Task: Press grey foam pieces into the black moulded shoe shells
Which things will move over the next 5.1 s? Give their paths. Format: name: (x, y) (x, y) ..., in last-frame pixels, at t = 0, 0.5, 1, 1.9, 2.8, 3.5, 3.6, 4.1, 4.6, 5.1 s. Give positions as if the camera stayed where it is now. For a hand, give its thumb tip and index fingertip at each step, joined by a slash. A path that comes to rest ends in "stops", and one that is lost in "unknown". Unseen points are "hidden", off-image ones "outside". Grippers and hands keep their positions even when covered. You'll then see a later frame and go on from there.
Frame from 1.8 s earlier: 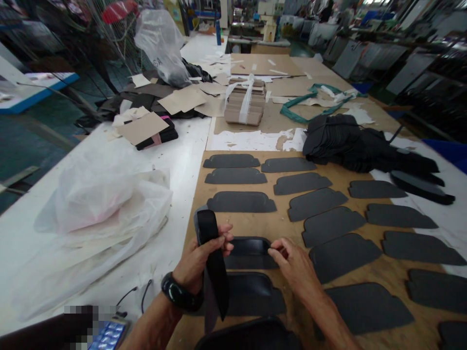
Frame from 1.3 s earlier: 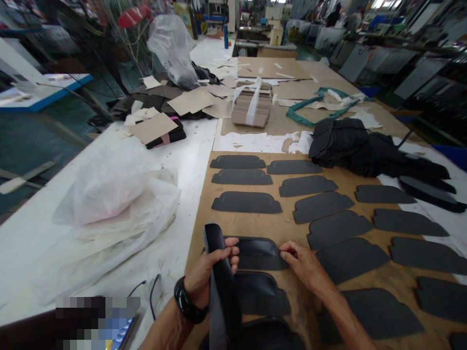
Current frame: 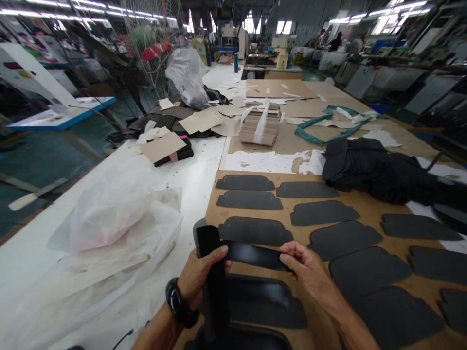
bunch of glossy black strips: (213, 277) (193, 260) (225, 270) (209, 300) (210, 299) (209, 300) (209, 299) (213, 296) stops
glossy black strip: (253, 256) (251, 242) (261, 228) (255, 258) (253, 254) (254, 255) (253, 254) (251, 250) stops
left hand: (231, 247)/(223, 254) (208, 259)/(209, 247) (239, 264)/(251, 242) (231, 291)/(243, 264) (221, 297)/(239, 259) (222, 295)/(241, 263) (221, 296)/(240, 261) (216, 298)/(241, 261) stops
right hand: (282, 257)/(281, 252) (276, 236)/(278, 238) (287, 226)/(288, 227) (282, 251)/(285, 250) (278, 247)/(281, 246) (280, 248)/(285, 248) (279, 247)/(283, 247) (279, 243)/(279, 244) stops

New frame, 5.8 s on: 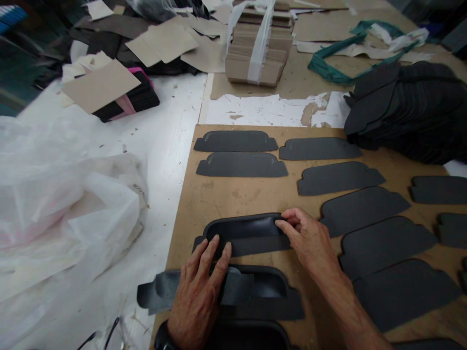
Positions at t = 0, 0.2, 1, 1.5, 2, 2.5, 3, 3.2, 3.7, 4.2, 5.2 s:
bunch of glossy black strips: (193, 290) (195, 288) (188, 285) (190, 281) (192, 280) (191, 281) (186, 278) (187, 278) (191, 270) (191, 269) hidden
glossy black strip: (244, 228) (246, 229) (243, 227) (245, 226) (245, 226) (243, 225) (245, 227) (246, 228) (242, 228) (244, 229) (241, 240)
left hand: (198, 288)/(231, 247) (198, 286)/(231, 248) (203, 277)/(230, 248) (199, 274)/(230, 241) (201, 273)/(230, 239) (198, 270)/(230, 239) (193, 276)/(224, 238) (195, 275)/(225, 237) (209, 258)/(232, 228) (210, 260)/(230, 228) (199, 250)/(209, 226)
right hand: (279, 221)/(282, 220) (280, 221)/(283, 217) (283, 221)/(283, 212) (283, 222)/(285, 220) (306, 235)/(295, 218) (269, 255)/(263, 232) (279, 254)/(268, 236) (271, 254)/(264, 228) (269, 240)/(250, 219) (263, 245)/(262, 218) (302, 216)/(287, 217)

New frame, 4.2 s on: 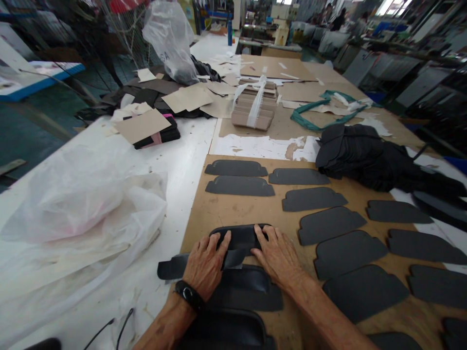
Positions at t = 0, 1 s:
left hand: (213, 260)/(230, 233) (206, 249)/(214, 232)
right hand: (256, 249)/(255, 227) (282, 221)/(274, 225)

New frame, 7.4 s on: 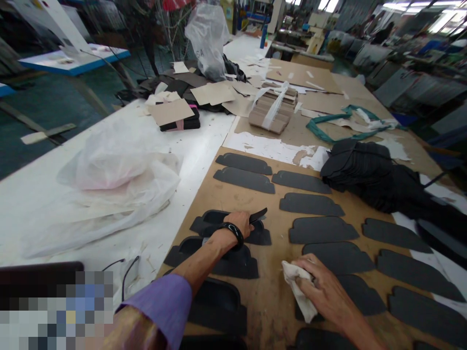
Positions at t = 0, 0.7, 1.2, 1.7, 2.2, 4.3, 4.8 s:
bunch of glossy black strips: (253, 218) (190, 243) (223, 292) (227, 289) (226, 288) hidden (203, 244)
grey foam piece: (244, 181) (244, 181) (244, 181) (244, 181) (244, 181) (242, 179) (241, 194)
white cloth rag: (299, 287) (280, 325) outside (246, 308) (257, 333) hidden hidden
left hand: (254, 226)/(249, 223) (214, 215)/(217, 219) (224, 302)/(226, 288) stops

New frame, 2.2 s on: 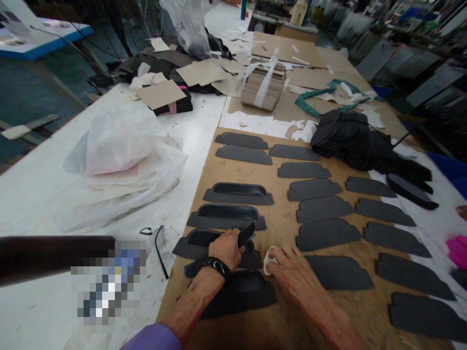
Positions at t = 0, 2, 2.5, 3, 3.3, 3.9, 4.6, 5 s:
bunch of glossy black strips: (241, 238) hidden (218, 205) (219, 212) (201, 219) (184, 258) (175, 276) (176, 282)
glossy black strip: (239, 189) (239, 189) (239, 189) (239, 189) (234, 189) (237, 194) (229, 210) (223, 218)
grey foam piece: (239, 196) (239, 196) (239, 196) (240, 196) (233, 196) (242, 202) (232, 222) (226, 229)
grey foam piece: (227, 220) (227, 220) (227, 220) (227, 220) (227, 220) (227, 220) (227, 220) (217, 234)
grey foam piece: (244, 155) (242, 154) (242, 167) (243, 175) stops
right hand: (275, 272)/(269, 275) (245, 169)/(242, 160) (246, 176)/(245, 178) (262, 180)/(258, 179) (255, 189)/(249, 186) (248, 194)/(251, 192) (232, 215)/(232, 215) (229, 223)/(229, 216)

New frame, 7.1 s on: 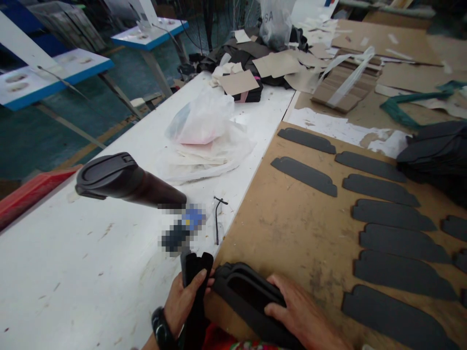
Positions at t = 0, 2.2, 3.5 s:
bunch of glossy black strips: (196, 295) (259, 203) (279, 215)
glossy black strip: (255, 291) (293, 229) (293, 229)
grey foam piece: (254, 306) (352, 214) (352, 214)
left hand: (212, 267)/(209, 269) (270, 207)/(267, 201) (297, 205)/(286, 209)
right hand: (275, 308)/(268, 291) (301, 210)/(297, 198) (301, 207)/(298, 211)

